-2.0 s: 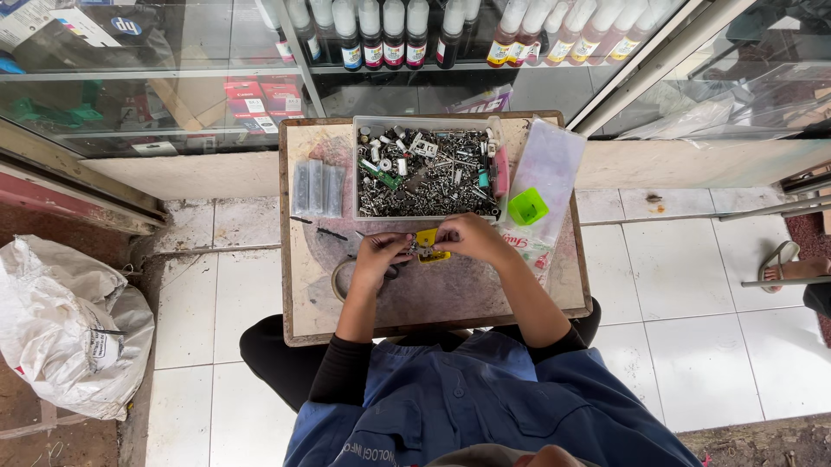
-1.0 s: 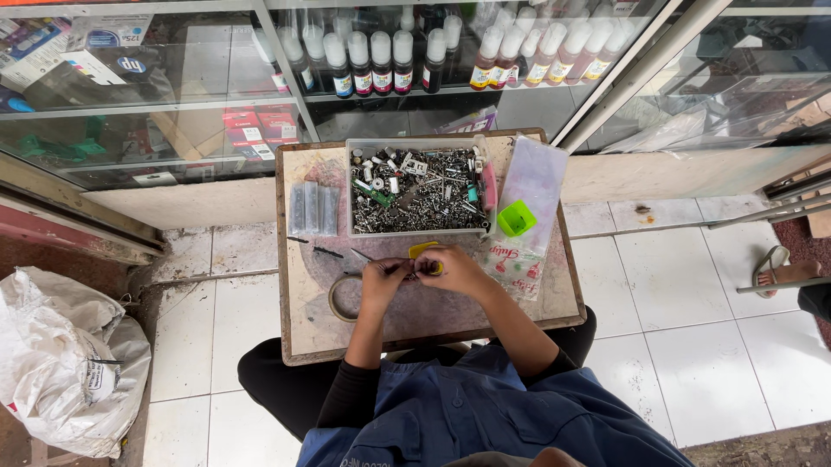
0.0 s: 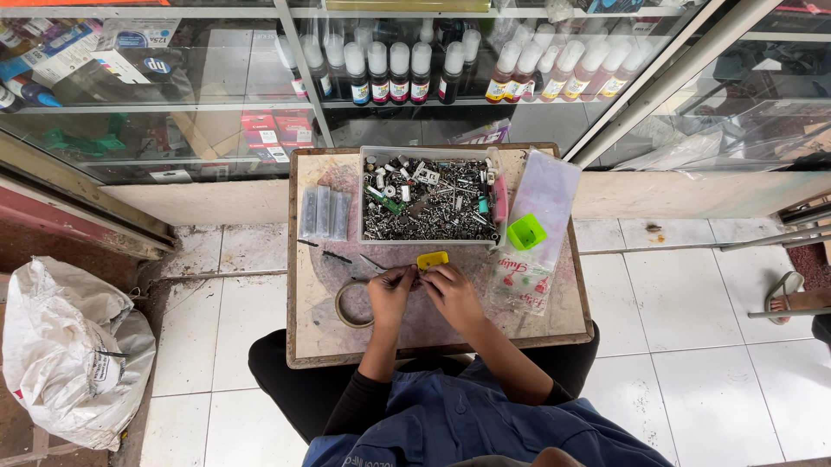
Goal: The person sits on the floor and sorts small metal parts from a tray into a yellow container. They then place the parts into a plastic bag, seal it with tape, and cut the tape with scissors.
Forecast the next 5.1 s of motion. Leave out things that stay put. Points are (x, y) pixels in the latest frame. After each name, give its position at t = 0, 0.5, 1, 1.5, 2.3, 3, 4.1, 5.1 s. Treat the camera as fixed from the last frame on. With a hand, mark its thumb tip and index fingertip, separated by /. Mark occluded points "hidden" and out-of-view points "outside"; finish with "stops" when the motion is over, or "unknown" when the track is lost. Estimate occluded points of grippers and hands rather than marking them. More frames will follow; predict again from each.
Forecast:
left hand: (414, 267)/(417, 268) (416, 261)/(420, 263) (412, 262)/(415, 261) (415, 263)/(417, 261) (415, 264)/(414, 261) (405, 265)/(404, 261) (450, 299)/(426, 261) (412, 276)/(401, 252)
right hand: (424, 278)/(424, 279) (432, 268)/(430, 266) (429, 266)/(428, 262) (418, 269)/(426, 271) (423, 259)/(433, 280) (441, 261)/(448, 266) (454, 219)/(454, 213) (442, 203)/(443, 200)

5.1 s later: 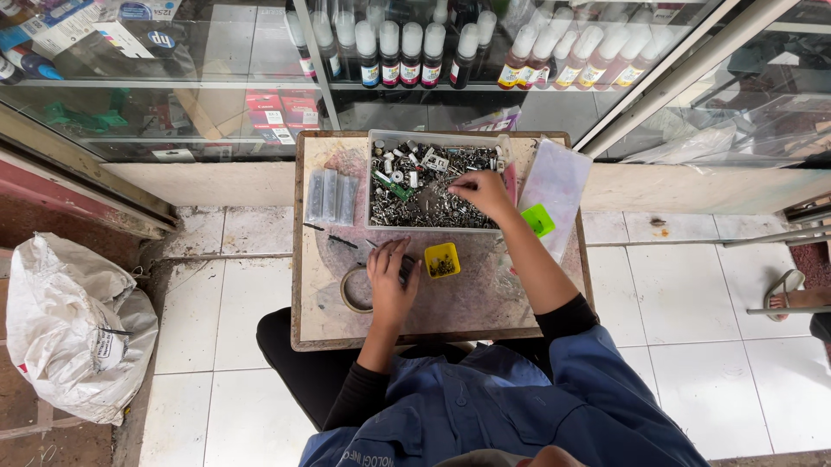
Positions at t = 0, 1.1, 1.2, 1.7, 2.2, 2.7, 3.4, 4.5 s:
clump of small metal screws: hidden hidden hidden hidden (430, 232) (421, 234) (436, 264) (429, 204)
left hand: (419, 262)/(409, 238) (429, 204)/(425, 197) (431, 206)/(426, 198) (423, 210)/(415, 188) (426, 232)/(423, 224) (420, 248)/(419, 243) (437, 264)/(438, 255) (424, 206)/(427, 209)
right hand: (450, 190)/(452, 186) (445, 199)/(442, 198) (446, 200)/(444, 200) (457, 199)/(456, 199) (441, 230)/(443, 229) (428, 253)/(428, 248) (444, 260)/(442, 252) (438, 195)/(437, 196)

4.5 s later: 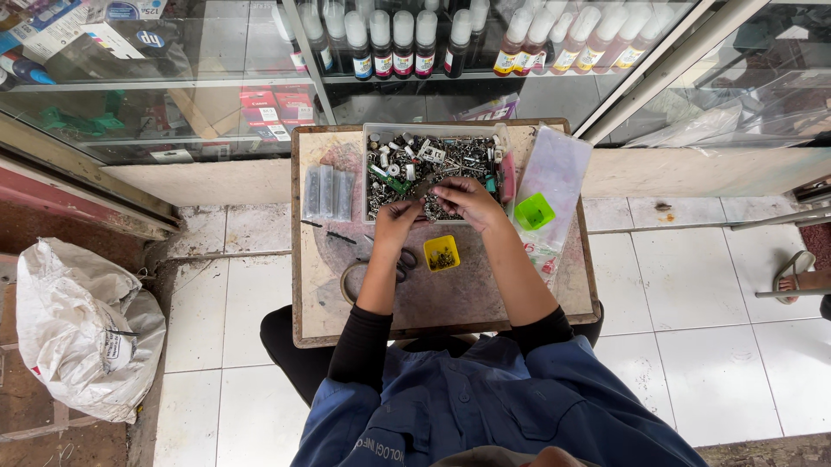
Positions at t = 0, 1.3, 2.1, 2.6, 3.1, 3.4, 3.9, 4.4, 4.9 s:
clump of small metal screws: (426, 198) (416, 250) (426, 258) (427, 254) (429, 254) (422, 255) (432, 258) stops
left hand: (421, 200)/(425, 204) (408, 246)/(412, 248) (422, 251)/(425, 253) (419, 248)/(423, 250) (422, 247)/(427, 250) (414, 249)/(419, 251) (425, 250)/(429, 253) stops
right hand: (435, 190)/(435, 190) (445, 254)/(441, 246) (432, 255)/(429, 249) (434, 243)/(432, 235) (435, 247)/(433, 240) (444, 255)/(444, 248) (438, 245)/(436, 242) (438, 248)/(439, 250) (444, 246)/(446, 246)

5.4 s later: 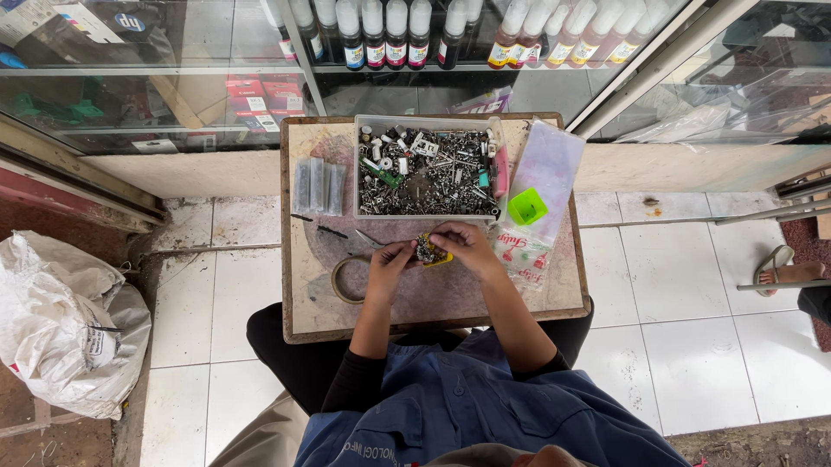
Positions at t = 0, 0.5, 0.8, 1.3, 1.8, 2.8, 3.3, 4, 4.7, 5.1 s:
clump of small metal screws: (426, 248) (427, 249) (424, 248) (418, 247) (418, 243) (413, 235) stops
left hand: (415, 242)/(420, 244) (418, 243)/(421, 240) (414, 243)/(417, 239) (408, 243)/(412, 243) (407, 237)/(411, 240) (408, 235)/(407, 229) (409, 234)/(410, 231) (409, 234)/(409, 231) (398, 235)/(401, 234) (400, 237)/(403, 235)
right hand: (432, 236)/(430, 233) (430, 236)/(428, 235) (430, 238)/(430, 234) (436, 235)/(441, 234) (420, 255)/(423, 237) (423, 237)/(420, 230) (422, 234)/(417, 229) (420, 237)/(418, 231) (452, 221)/(440, 215) (437, 245)/(430, 234)

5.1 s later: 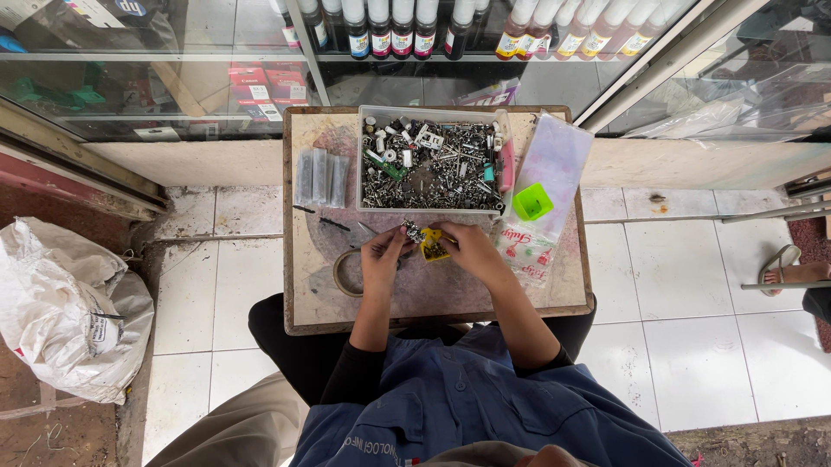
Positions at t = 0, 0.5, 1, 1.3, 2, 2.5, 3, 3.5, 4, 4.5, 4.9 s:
right hand: (440, 238)/(434, 227) (419, 234)/(417, 227) (429, 215)/(422, 208) (422, 229)/(418, 229) (426, 226)/(420, 222) (442, 234)/(440, 226) (422, 250)/(424, 236) (445, 227)/(436, 213) (428, 235)/(430, 237) (448, 218)/(442, 228) (442, 226)/(439, 221)

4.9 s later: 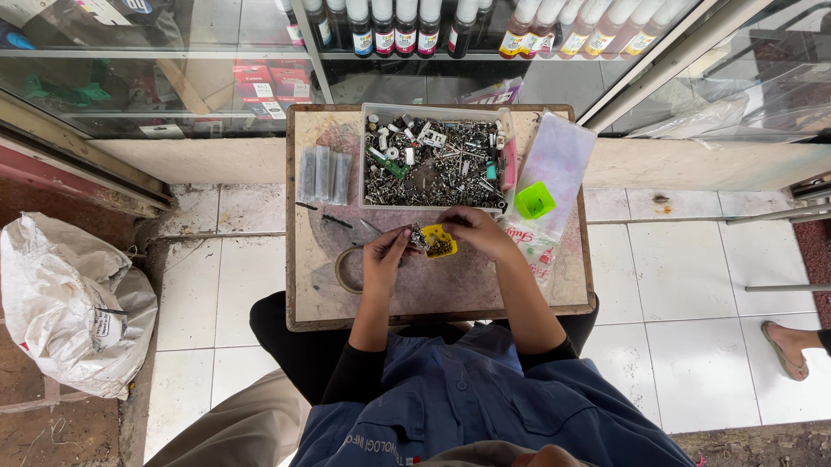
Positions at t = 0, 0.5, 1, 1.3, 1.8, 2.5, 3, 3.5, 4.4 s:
right hand: (444, 225)/(441, 220) (441, 227)/(435, 221) (427, 226)/(429, 225) (429, 227)/(433, 229) (427, 222)/(429, 226) (442, 219)/(440, 219) (439, 233)/(435, 225) stops

